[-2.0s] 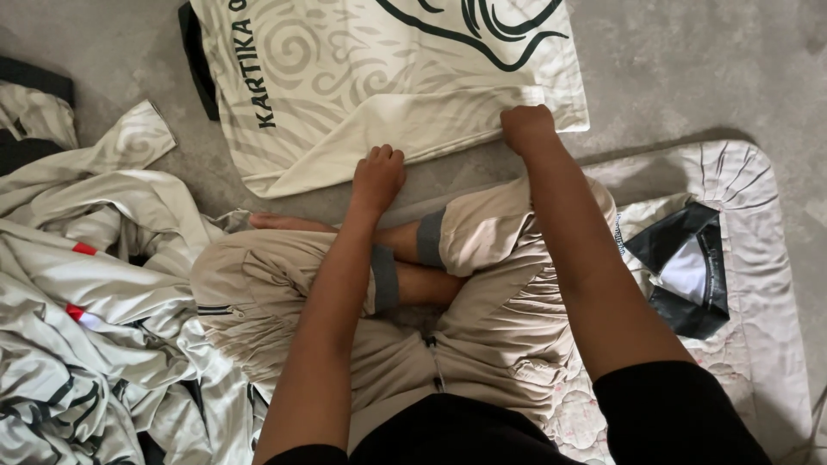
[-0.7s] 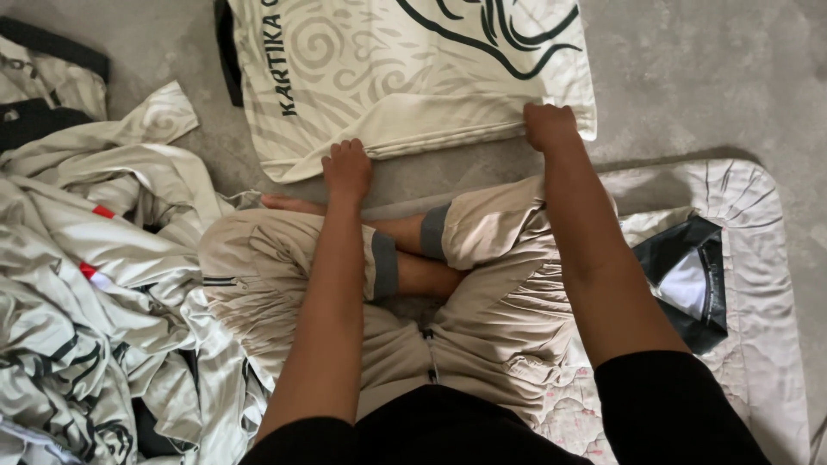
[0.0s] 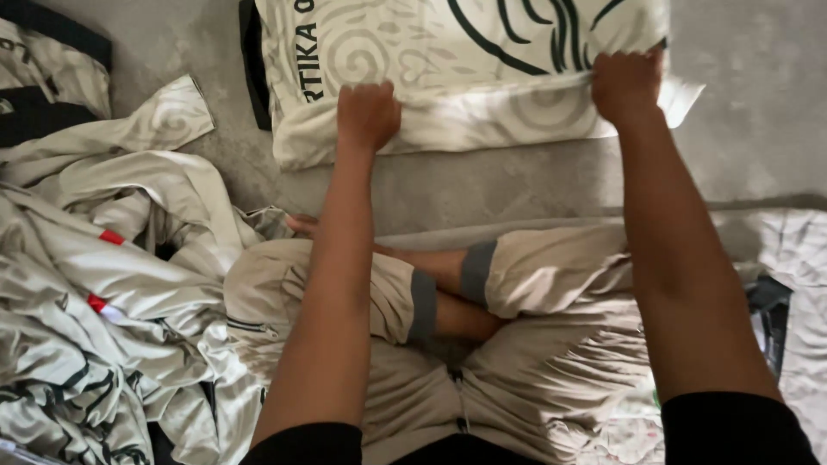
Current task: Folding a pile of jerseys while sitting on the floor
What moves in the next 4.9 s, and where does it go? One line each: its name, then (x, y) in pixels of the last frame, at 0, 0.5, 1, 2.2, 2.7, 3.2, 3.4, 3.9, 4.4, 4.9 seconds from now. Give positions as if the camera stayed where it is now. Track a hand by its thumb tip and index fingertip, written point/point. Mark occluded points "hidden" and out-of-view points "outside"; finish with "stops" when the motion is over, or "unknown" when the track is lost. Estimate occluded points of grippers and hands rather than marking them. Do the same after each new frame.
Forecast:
cream printed jersey with black collar: (465, 58) (456, 65) (458, 72) (461, 93) (465, 81) (461, 84) (462, 86) (461, 87) (461, 80) (454, 74)
left hand: (395, 100)/(385, 102) (300, 75)/(288, 68) (296, 158)/(280, 158) (396, 155)/(367, 111) (416, 138)/(412, 122) (428, 131)/(427, 128) (429, 126)/(427, 125) (431, 134)/(428, 121) (309, 153)/(293, 141) (334, 149)/(334, 132)
right hand: (609, 81)/(605, 76) (518, 90)/(519, 67) (538, 141)/(531, 127) (535, 151)/(560, 105) (641, 117)/(663, 99) (651, 110)/(665, 115) (662, 104)/(669, 113) (543, 113)/(552, 87) (489, 150)/(484, 147) (453, 178)/(455, 157)

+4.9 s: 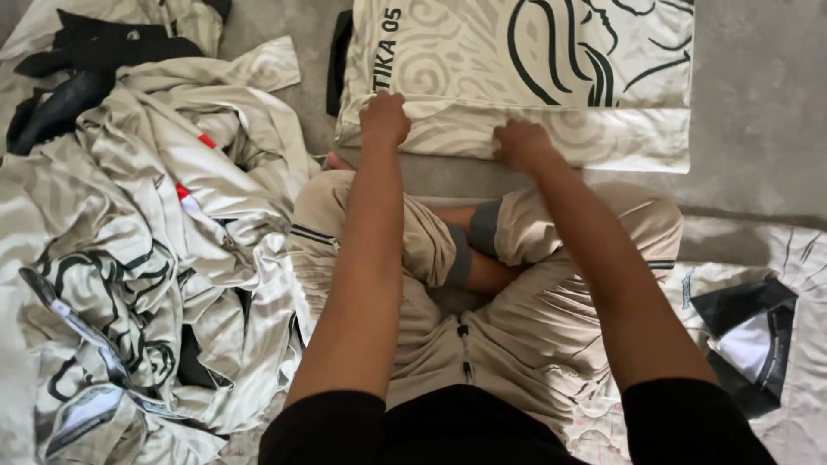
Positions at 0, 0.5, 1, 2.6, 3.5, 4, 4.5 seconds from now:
cream printed jersey with black collar: (514, 65) (512, 70) (509, 69) (483, 32) (474, 47) (498, 43) (515, 62)
left hand: (398, 116)/(400, 103) (402, 122)/(396, 90) (407, 137)/(382, 114) (442, 25)/outside (441, 26)/outside (438, 39)/(420, 1) (400, 47)/(399, 39)
right hand: (498, 156)/(501, 141) (512, 154)/(510, 128) (525, 168)/(523, 137) outside outside (438, 13)/(444, 14) (459, 21)/(457, 19)

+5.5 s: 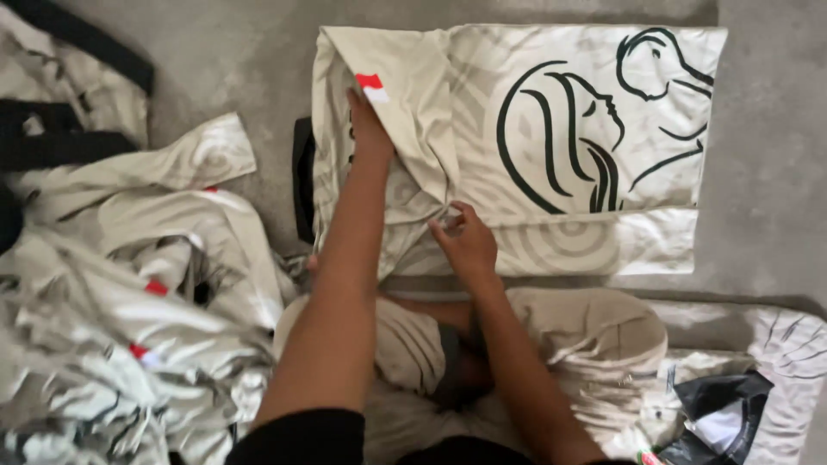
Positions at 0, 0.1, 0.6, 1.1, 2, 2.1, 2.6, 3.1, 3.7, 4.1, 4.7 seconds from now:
cream printed jersey with black collar: (504, 149) (506, 152) (506, 173) (507, 187) (506, 196) (508, 193) (511, 201) (510, 203) (514, 211) (523, 172) (504, 137)
left hand: (401, 115)/(386, 85) (390, 134)/(378, 98) (417, 228)/(401, 212) (429, 224)/(418, 215) (452, 247)/(423, 227) (441, 247)/(420, 218) (465, 257)/(468, 247) (476, 270)/(473, 264) (475, 278)/(474, 270) (466, 211)/(453, 209) (450, 23)/(422, 32)
right hand: (429, 225)/(451, 206) (438, 240)/(448, 221) (444, 275)/(442, 263) (449, 271)/(452, 249) (479, 284)/(485, 259) (489, 281)/(500, 250) (508, 265)/(499, 245) (483, 288)/(489, 274) (489, 286)/(490, 279) (555, 175)/(557, 189) (634, 71)/(631, 86)

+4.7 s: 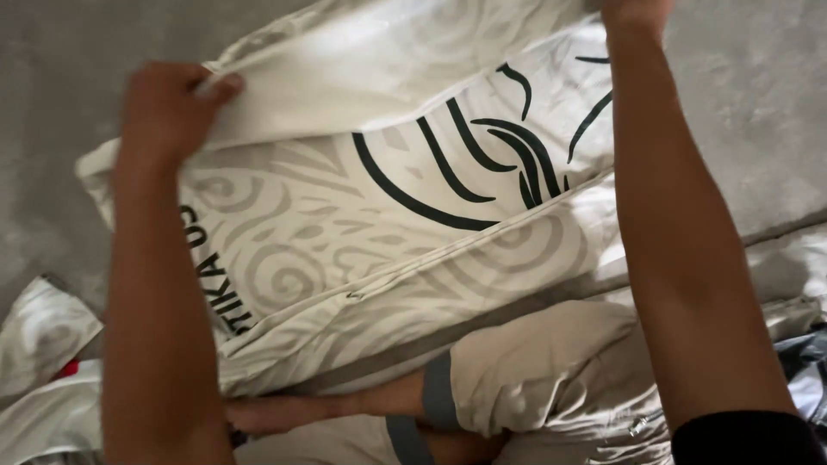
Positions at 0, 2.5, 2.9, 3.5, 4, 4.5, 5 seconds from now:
cream printed jersey with black collar: (388, 181) (417, 223) (410, 252) (399, 240) (398, 251) stops
left hand: (236, 80)/(204, 111) (279, 223)/(258, 209) (336, 234)/(291, 204) (262, 228)/(201, 211) (354, 316)/(344, 299) (354, 314)/(347, 306) (355, 306)/(348, 295)

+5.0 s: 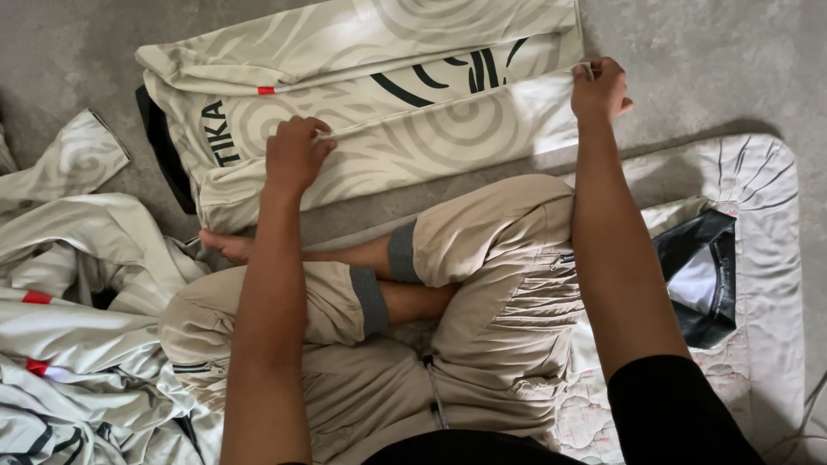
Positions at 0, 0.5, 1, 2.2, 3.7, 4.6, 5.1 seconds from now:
cream printed jersey with black collar: (375, 103) (371, 100) (385, 104) (351, 93) (335, 90) (345, 95) (339, 103)
left hand: (331, 144)/(327, 135) (353, 116)/(349, 95) (360, 67)/(372, 65) (161, 67)/(170, 82) (245, 73)/(210, 48) (199, 185)/(188, 179) (183, 155)/(175, 155)
right hand: (581, 71)/(579, 72) (560, 50)/(568, 24) (545, 30)/(541, 22) (253, 76)/(256, 81) (406, 61)/(412, 13) (299, 133)/(289, 113) (287, 111)/(293, 115)

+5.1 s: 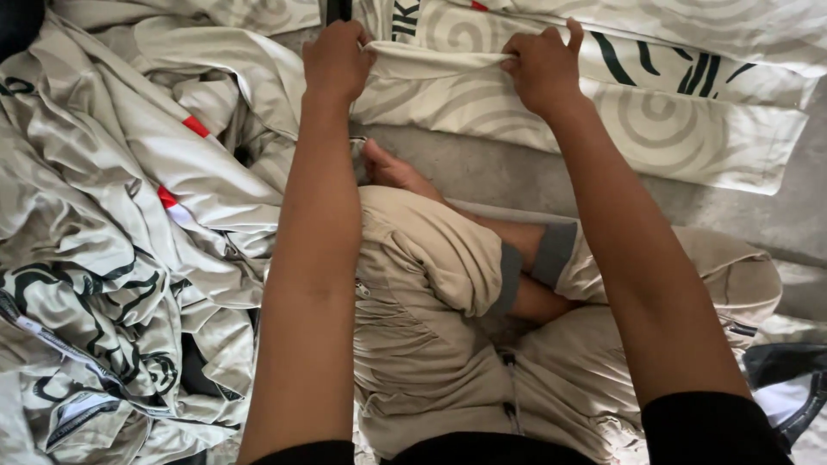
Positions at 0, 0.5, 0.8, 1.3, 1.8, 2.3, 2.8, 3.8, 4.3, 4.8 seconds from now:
cream printed jersey with black collar: (569, 78) (575, 66) (578, 57) (590, 67) (614, 87) (610, 78) (598, 92) (610, 93) (604, 88) (593, 84)
left hand: (374, 51)/(367, 46) (452, 63)/(455, 29) (529, 97)/(542, 45) (531, 94)/(502, 42) (429, 36)/(444, 17) (444, 24)/outside (554, 52)/(559, 46) (524, 30)/(527, 18) (518, 29)/outside (524, 15)/outside
right hand: (507, 59)/(507, 65) (568, 97)/(580, 61) (745, 137)/(792, 116) (647, 130)/(663, 102) (638, 78)/(626, 57) (660, 58)/(657, 51) (789, 81)/(790, 66) (793, 97)/(783, 84) (659, 43)/outside outside

